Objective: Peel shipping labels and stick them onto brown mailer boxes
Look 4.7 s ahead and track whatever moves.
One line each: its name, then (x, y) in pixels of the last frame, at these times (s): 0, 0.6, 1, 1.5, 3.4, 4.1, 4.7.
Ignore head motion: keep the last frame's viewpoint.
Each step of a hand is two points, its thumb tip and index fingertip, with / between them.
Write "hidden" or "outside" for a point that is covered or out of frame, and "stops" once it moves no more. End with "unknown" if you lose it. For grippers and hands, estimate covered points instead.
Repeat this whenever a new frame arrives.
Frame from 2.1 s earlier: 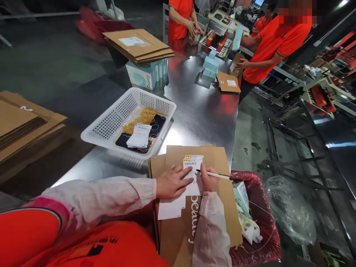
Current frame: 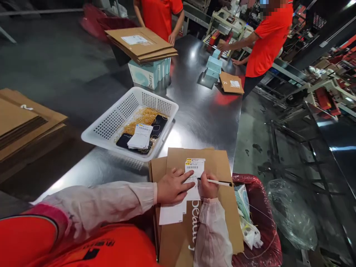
white pen with black tip: (215, 182) (217, 182) (216, 182) (217, 181) (218, 181) (224, 185) (212, 180)
right hand: (204, 170)/(205, 183) (205, 169)/(204, 182) (204, 170)/(204, 183) (205, 170)/(206, 182) (208, 170)/(208, 182) (213, 170)/(211, 183) (200, 169)/(201, 182)

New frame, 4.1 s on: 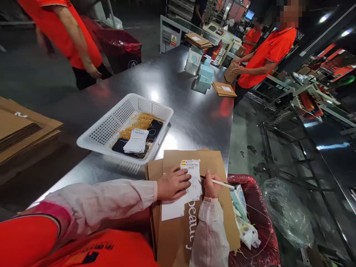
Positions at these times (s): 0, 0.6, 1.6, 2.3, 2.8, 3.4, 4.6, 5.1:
white pen with black tip: (218, 182) (207, 178) (207, 178) (208, 179) (208, 179) (208, 178) stops
right hand: (207, 169)/(206, 181) (195, 169)/(196, 181) (195, 169)/(197, 181) (197, 169)/(199, 182) (197, 169)/(199, 181) (198, 169)/(199, 180) stops

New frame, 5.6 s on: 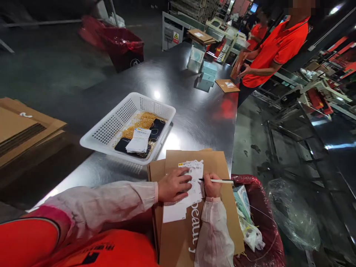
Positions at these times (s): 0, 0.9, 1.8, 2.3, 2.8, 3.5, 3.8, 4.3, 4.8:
white pen with black tip: (216, 181) (209, 176) (207, 177) (207, 177) (209, 178) (209, 177) (209, 177) (209, 176) (212, 179)
left hand: (187, 194)/(189, 188) (183, 190)/(189, 179) stops
right hand: (204, 171)/(207, 183) (197, 165)/(197, 176) (196, 166)/(197, 179) (196, 167)/(198, 179) (198, 167)/(199, 180) (198, 165)/(199, 178) (198, 166)/(199, 179) (199, 166)/(200, 178) (202, 166)/(201, 179)

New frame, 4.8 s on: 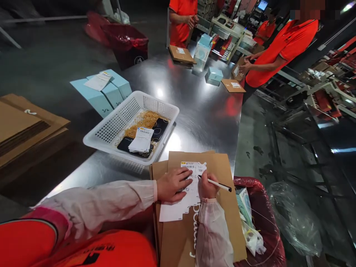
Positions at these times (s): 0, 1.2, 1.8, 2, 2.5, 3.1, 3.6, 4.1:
white pen with black tip: (215, 183) (214, 180) (214, 180) (214, 180) (206, 202) (203, 201) (195, 196) (187, 190)
bunch of white shipping labels: (177, 194) (177, 194) (177, 194) (177, 194) (181, 192) (184, 189) (176, 188) (165, 188)
left hand: (185, 193)/(192, 182) (185, 193)/(192, 182) (185, 193)/(192, 182) (185, 193)/(192, 182) (186, 193)/(194, 170) (188, 176)/(187, 171) (190, 167)/(187, 165) (192, 161)/(192, 150)
right hand: (205, 169)/(204, 182) (203, 170)/(203, 182) (204, 169)/(203, 181) (203, 170)/(204, 182) (203, 180)/(209, 172) (198, 184)/(202, 177) unknown

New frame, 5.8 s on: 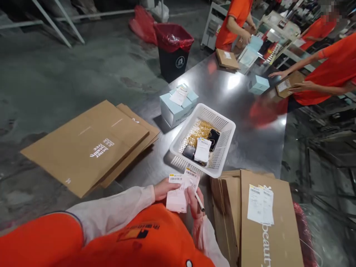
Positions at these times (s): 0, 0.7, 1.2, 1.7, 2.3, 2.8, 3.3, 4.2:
white pen with black tip: hidden (199, 199) (195, 200) (209, 165) hidden hidden hidden hidden
bunch of white shipping labels: (180, 190) (180, 190) (182, 184) (194, 144) (192, 146) stops
white label backing strip: (179, 95) (179, 95) (179, 95) (179, 95) (182, 94) (201, 172) (205, 199) (46, 257)
left hand: (182, 189)/(185, 184) (179, 189)/(180, 179) (186, 180)/(187, 174) (197, 142)/(196, 138) (190, 92)/(189, 91) (205, 158)/(206, 160) (211, 150)/(211, 150) (54, 237)/(78, 231)

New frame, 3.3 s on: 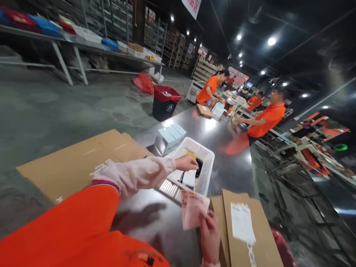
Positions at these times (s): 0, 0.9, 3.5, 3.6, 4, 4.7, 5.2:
white label backing strip: (194, 209) outside hidden (16, 134) (9, 141) outside outside
flat brown mailer box: (78, 163) (78, 163) (152, 138) (162, 130) stops
white shipping label: hidden hidden (145, 140) (160, 131) (158, 128) stops
white shipping label: hidden hidden hidden hidden hidden outside (18, 199)
left hand: (197, 167)/(197, 168) (57, 242)/(78, 240) unknown
right hand: (201, 215)/(197, 215) (96, 223)/(110, 206) (158, 146)/(165, 147) (170, 133)/(176, 136) (31, 156)/(43, 144) outside/(8, 166) (40, 175)/(50, 181)

